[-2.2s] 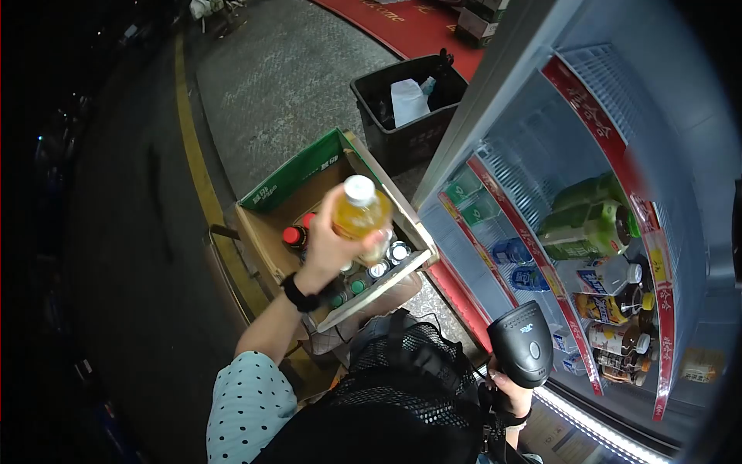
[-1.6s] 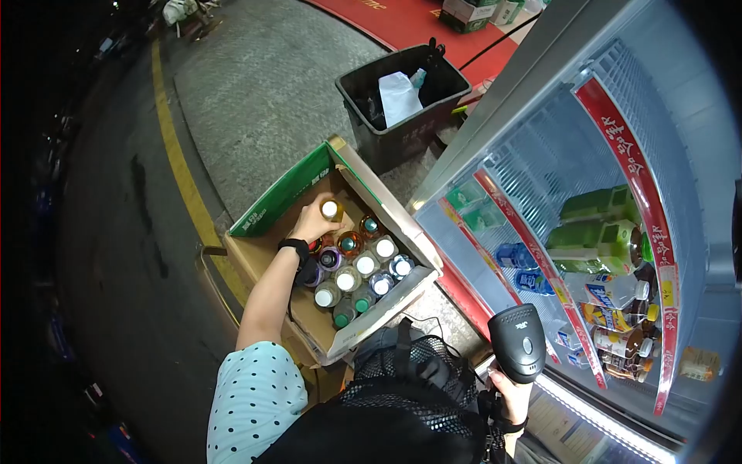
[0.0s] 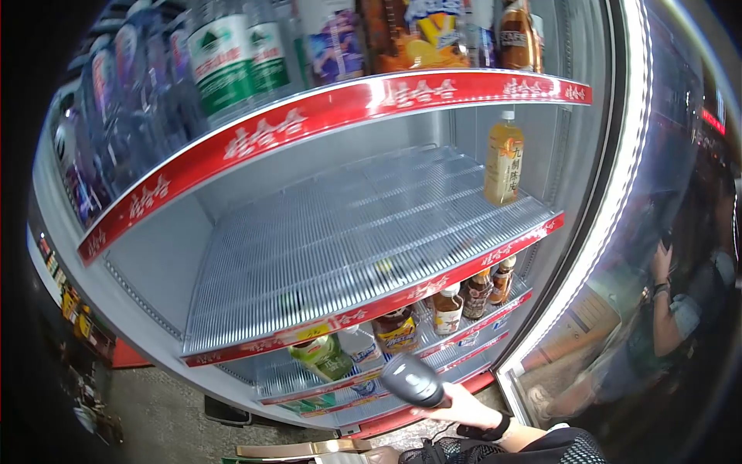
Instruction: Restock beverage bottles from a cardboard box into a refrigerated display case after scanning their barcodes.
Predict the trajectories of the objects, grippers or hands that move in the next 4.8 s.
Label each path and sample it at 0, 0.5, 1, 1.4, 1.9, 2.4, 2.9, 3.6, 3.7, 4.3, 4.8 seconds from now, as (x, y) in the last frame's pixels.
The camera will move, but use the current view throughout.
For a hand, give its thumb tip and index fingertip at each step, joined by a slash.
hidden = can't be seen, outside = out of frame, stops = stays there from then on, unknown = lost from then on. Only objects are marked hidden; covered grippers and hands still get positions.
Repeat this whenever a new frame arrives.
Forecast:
yellow drink bottle with white cap: (504, 160) (504, 160) (503, 159) (524, 173) (440, 381) outside outside outside outside stops
black handheld barcode scanner: hidden (558, 311) (577, 327) (571, 324) (523, 354) (374, 447) (309, 463) outside outside outside outside

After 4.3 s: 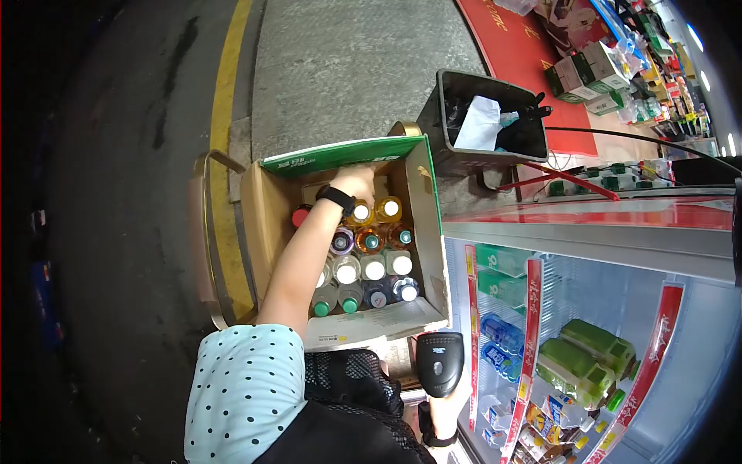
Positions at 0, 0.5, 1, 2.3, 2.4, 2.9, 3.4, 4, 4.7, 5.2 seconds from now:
yellow drink bottle with white cap: (390, 210) (390, 210) (396, 197) outside hidden outside outside stops
black handheld barcode scanner: (439, 362) (438, 360) (453, 383) outside outside outside outside outside (481, 420) (472, 388)
left hand: (370, 208)/(375, 166) (386, 224)/(395, 192) (395, 220)/(398, 178) unknown
right hand: (427, 371)/(448, 354) (428, 370)/(447, 356) (443, 389)/(461, 380) outside outside outside outside outside (458, 438)/(469, 424) (445, 399)/(463, 384)

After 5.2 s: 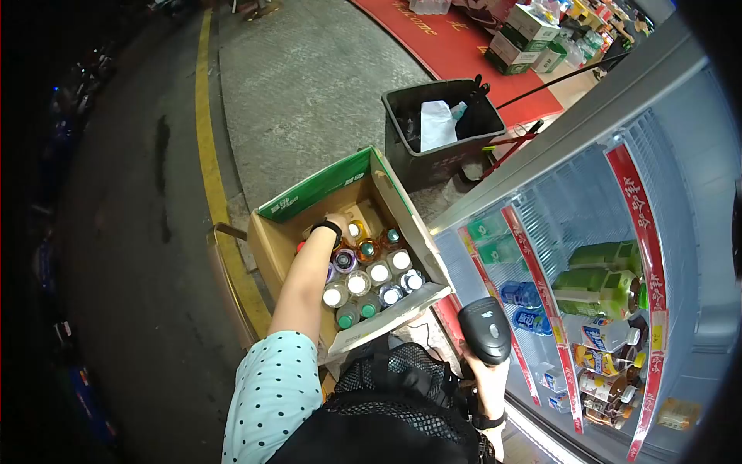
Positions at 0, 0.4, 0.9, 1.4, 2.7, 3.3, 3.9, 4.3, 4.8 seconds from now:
yellow drink bottle with white cap: (356, 230) (358, 230) (367, 208) (427, 317) hidden (667, 437) stops
black handheld barcode scanner: (485, 331) (480, 319) (496, 323) (534, 367) outside outside outside (574, 454) (544, 382)
left hand: (349, 245)/(351, 215) (356, 245)/(361, 221) (360, 228)/(358, 189) (348, 280)/(412, 262) unknown
right hand: (463, 348)/(475, 330) (459, 340)/(471, 320) (473, 344)/(485, 325) (510, 390)/(530, 360) outside outside outside/(572, 463) (557, 463)/(565, 448) (527, 397)/(527, 392)

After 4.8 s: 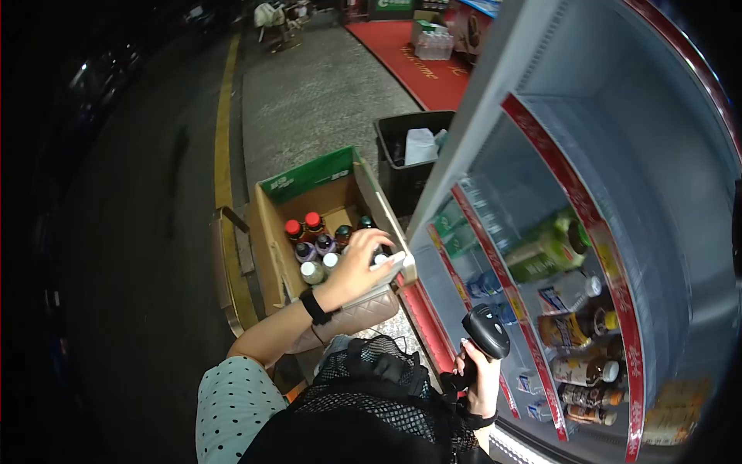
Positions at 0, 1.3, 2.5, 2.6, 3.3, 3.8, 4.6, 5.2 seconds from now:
red drink bottle with red cap: (314, 225) (323, 213) (556, 390) (589, 413) hidden (707, 367) (703, 354) (701, 370)
black handheld barcode scanner: (486, 332) (447, 313) (525, 409) (522, 424) outside (538, 463) (544, 458) (552, 454)
left hand: (391, 266)/(387, 247) (332, 207)/(327, 203) (521, 414)/(523, 375) (555, 459)/(575, 416) unknown
right hand: (466, 347)/(469, 344) (429, 321)/(433, 320) (500, 424)/(518, 396) (494, 441)/(518, 410) outside/(543, 454) outside/(539, 455) (527, 463)/(545, 451) (537, 455)/(554, 446)

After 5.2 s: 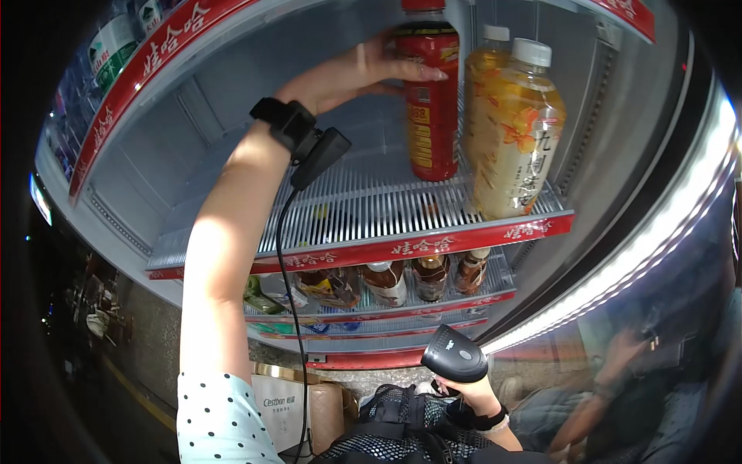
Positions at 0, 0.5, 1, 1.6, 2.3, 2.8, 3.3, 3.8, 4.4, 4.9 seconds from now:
red drink bottle with red cap: (431, 95) (443, 115) stops
red drink bottle with red cap: hidden (222, 428) (222, 428) (230, 415) (234, 412) (210, 402) (176, 368) (211, 336) (315, 255) (399, 139)
black handheld barcode scanner: (454, 355) (352, 364) (254, 377) (248, 384) (270, 385) (281, 384) (264, 378) (346, 374) (437, 377) (456, 375)
left hand: (434, 77)/(431, 36) (221, 343)/(214, 332) (214, 419)/(207, 420) (227, 409)/(225, 409) (231, 406)/(224, 401) (193, 390)/(194, 395) (141, 387)/(145, 377) (146, 347)/(148, 340) (120, 242)/(143, 223) (359, 26)/(328, 25)
right hand: (434, 378)/(441, 351) (345, 389)/(344, 356) (257, 392)/(259, 389) (249, 401)/(252, 393) (267, 401)/(272, 390) (278, 398)/(281, 393) (258, 402)/(259, 380) (333, 403)/(335, 369) (411, 404)/(429, 366) (435, 401)/(447, 369)

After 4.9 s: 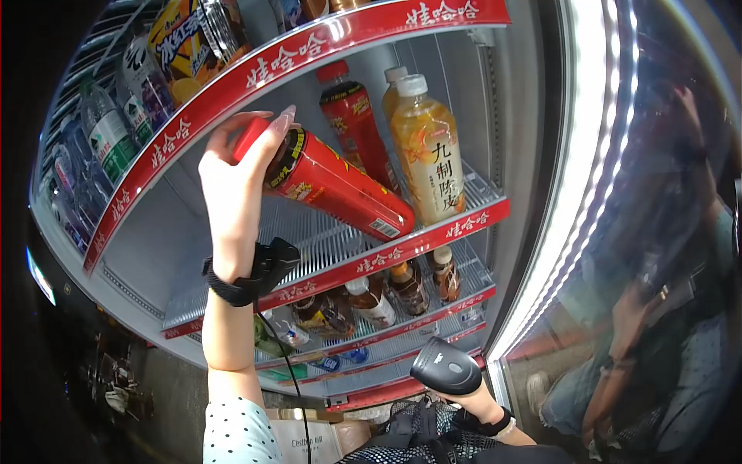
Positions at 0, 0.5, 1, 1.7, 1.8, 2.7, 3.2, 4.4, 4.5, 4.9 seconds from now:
red drink bottle with red cap: (330, 183) (365, 155) (368, 154) (381, 168) stops
amber tea bottle with green cap: (270, 429) (270, 429) (270, 429) (270, 429) (270, 429) (271, 428) (251, 429) (217, 435) (216, 426) (222, 323)
black handheld barcode scanner: (446, 368) (435, 363) (436, 365) (310, 403) (291, 410) (276, 426) (266, 432) (319, 400) (334, 397) (407, 379)
left hand: (279, 122)/(265, 119) (358, 91)/(321, 79) (353, 140)/(306, 108) (253, 455)/(245, 452) (245, 462)/(239, 460) (275, 436)/(269, 428) (257, 436)/(246, 428) outside/(191, 424) (216, 453)/(188, 414) (254, 342)/(208, 279)
right hand: (432, 394)/(437, 364) (424, 387)/(425, 366) (421, 391)/(423, 366) (314, 422)/(312, 412) (296, 428)/(295, 419) (280, 443)/(281, 436) (273, 450)/(270, 436) (328, 420)/(323, 419) (344, 420)/(335, 416) (414, 409)/(399, 398)

